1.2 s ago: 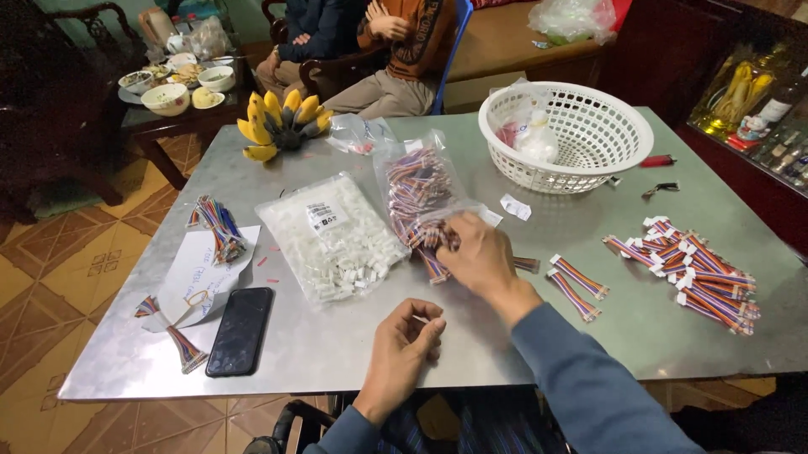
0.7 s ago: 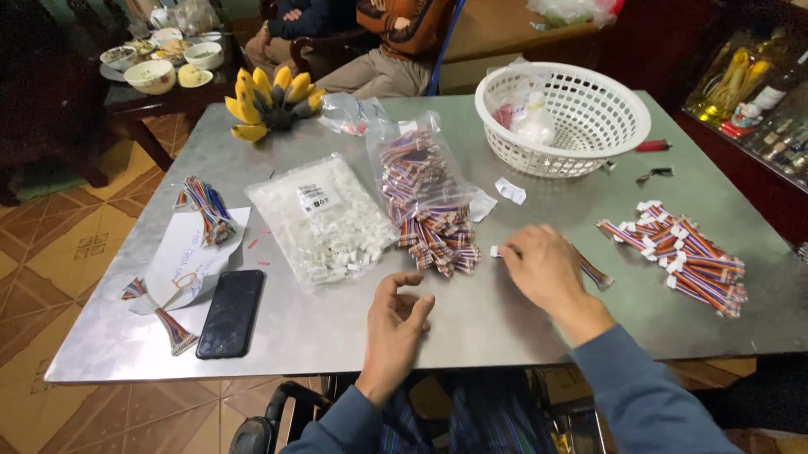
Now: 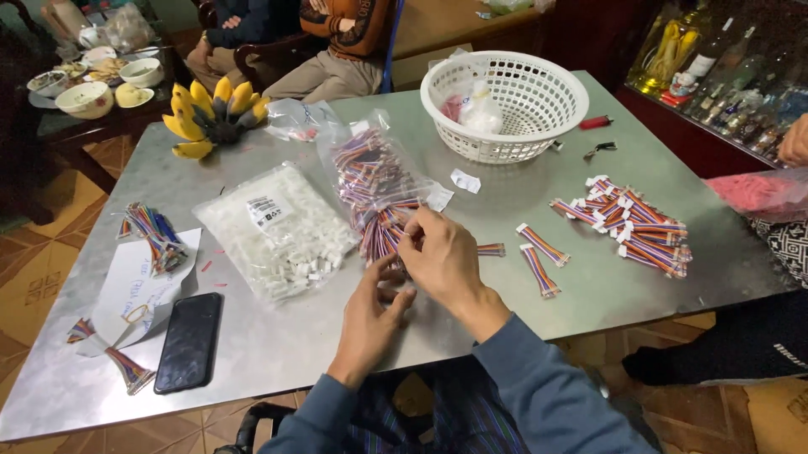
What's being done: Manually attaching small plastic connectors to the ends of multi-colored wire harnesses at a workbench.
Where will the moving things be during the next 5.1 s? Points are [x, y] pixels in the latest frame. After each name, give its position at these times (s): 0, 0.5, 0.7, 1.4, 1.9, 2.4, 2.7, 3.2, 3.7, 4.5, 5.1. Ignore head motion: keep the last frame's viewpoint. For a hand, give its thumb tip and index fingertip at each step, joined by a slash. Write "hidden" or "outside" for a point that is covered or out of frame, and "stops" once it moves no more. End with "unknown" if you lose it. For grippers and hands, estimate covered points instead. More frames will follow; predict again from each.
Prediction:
multi-colored wire harness: [407, 227] [446, 231] [452, 279] [438, 315] [426, 322] [429, 349] [425, 362] [437, 378] [410, 335] [426, 317] [427, 316]
left hand: [412, 289]/[394, 256] [396, 270]/[382, 250] [412, 312]/[408, 292] [430, 347]/[420, 345] [423, 347]/[427, 356] [430, 367]/[431, 378] [420, 343]/[414, 335] [427, 344]/[420, 353] [404, 322]/[403, 336] [329, 264]/[319, 253] [356, 294]/[356, 290]
right hand: [410, 240]/[409, 236] [467, 237]/[474, 229] [449, 306]/[444, 300] [425, 328]/[429, 331] [415, 340]/[423, 350] [419, 335]/[433, 350] [410, 347]/[429, 361] [416, 355]/[442, 369] [409, 338]/[408, 344] [427, 319]/[426, 329] [429, 321]/[427, 329]

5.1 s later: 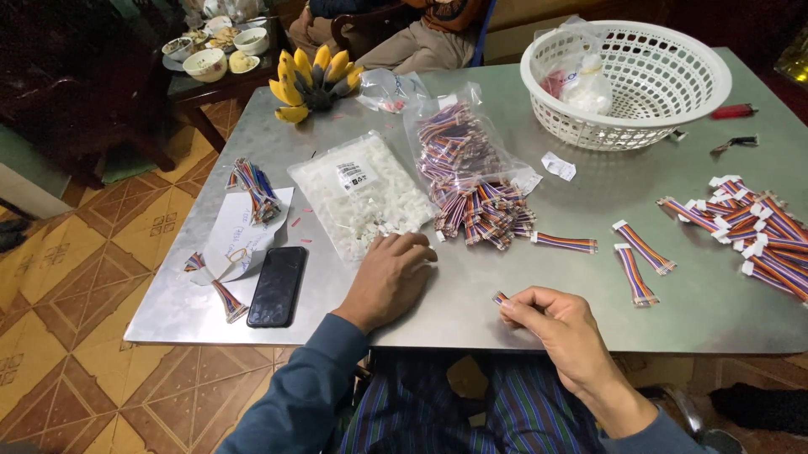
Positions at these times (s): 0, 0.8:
left hand: [433, 268]/[433, 264] [457, 276]/[453, 269]

